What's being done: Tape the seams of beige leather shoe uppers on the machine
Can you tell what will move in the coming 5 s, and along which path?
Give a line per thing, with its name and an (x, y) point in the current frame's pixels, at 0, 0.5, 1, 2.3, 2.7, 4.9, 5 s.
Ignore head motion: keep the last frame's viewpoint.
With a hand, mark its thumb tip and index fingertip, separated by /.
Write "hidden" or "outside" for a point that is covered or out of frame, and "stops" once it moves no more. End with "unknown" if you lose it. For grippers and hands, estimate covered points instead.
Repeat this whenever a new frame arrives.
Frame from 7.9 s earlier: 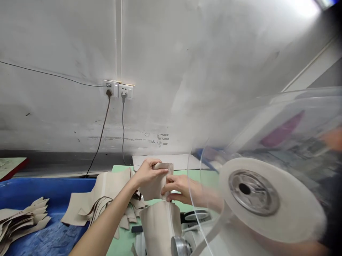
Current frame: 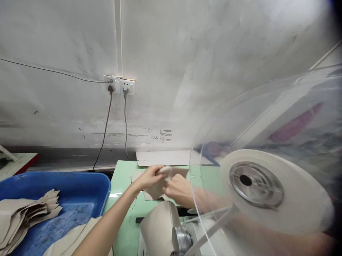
beige leather shoe upper: (159, 182) (159, 174) (147, 177) (137, 193) (137, 193) hidden hidden
beige leather shoe upper: (160, 228) (160, 228) (160, 228) (160, 228) (160, 228) (156, 184) (154, 184)
beige leather shoe upper: hidden hidden hidden (84, 249) outside (161, 228) (161, 228)
left hand: (164, 175)/(160, 177) (148, 184)/(147, 175) (123, 170)/(124, 166) (78, 239)/(77, 242) outside (163, 173)/(157, 174) (163, 173)/(156, 174)
right hand: (169, 194)/(175, 198) (172, 163)/(177, 168) (174, 177)/(173, 176) outside outside (166, 192)/(165, 196) (169, 190)/(167, 198)

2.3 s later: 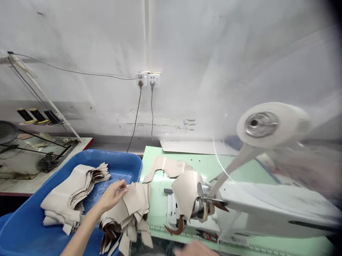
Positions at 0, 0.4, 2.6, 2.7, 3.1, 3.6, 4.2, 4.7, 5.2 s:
beige leather shoe upper: (186, 191) (186, 191) (183, 160) (182, 161) (175, 164) (171, 160) (167, 164) stops
beige leather shoe upper: (131, 199) (167, 247) (189, 191) stops
beige leather shoe upper: hidden hidden hidden hidden hidden hidden hidden (133, 201) outside
left hand: (127, 190)/(127, 193) (172, 247)/(162, 244) (190, 152)/(184, 153) (189, 152)/(183, 153) (181, 159)/(177, 158) (149, 157)/(151, 157) (142, 169)/(142, 168) (133, 190)/(131, 193) (179, 251)/(168, 246)
right hand: (170, 237)/(168, 218) (172, 241)/(173, 250) (193, 166)/(192, 169) (195, 166)/(193, 172) (191, 151)/(191, 151) (200, 148)/(196, 154) (202, 159)/(198, 156) unknown

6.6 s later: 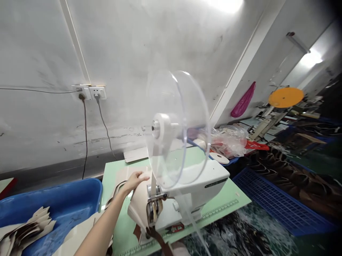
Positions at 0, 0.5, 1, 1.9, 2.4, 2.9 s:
beige leather shoe upper: (144, 178) (136, 162) (130, 160) (126, 164) (126, 176) (126, 176)
beige leather shoe upper: (142, 205) (144, 195) stops
beige leather shoe upper: hidden hidden hidden hidden (93, 244) outside
left hand: (148, 174)/(148, 176) (140, 153)/(138, 156) (141, 156)/(139, 157) (111, 165)/(112, 164) (99, 227)/(101, 224) outside

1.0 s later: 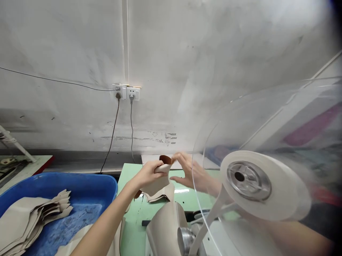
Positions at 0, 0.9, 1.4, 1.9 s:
beige leather shoe upper: (156, 179) (147, 177) (145, 192) (145, 192)
beige leather shoe upper: hidden hidden (98, 254) outside
left hand: (166, 173)/(163, 174) (130, 170)/(130, 168) (106, 235)/(109, 232) outside
right hand: (172, 178)/(166, 168) (171, 173)/(171, 173) unknown

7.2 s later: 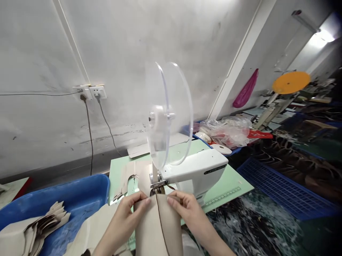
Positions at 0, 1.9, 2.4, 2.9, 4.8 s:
beige leather shoe upper: (145, 179) (140, 158) (138, 164) (129, 171) (124, 184)
beige leather shoe upper: (158, 226) (147, 182) stops
left hand: (150, 199)/(146, 213) (148, 145)/(142, 150) (147, 150)/(141, 154) (102, 183)/(106, 184) (132, 232)/(131, 240)

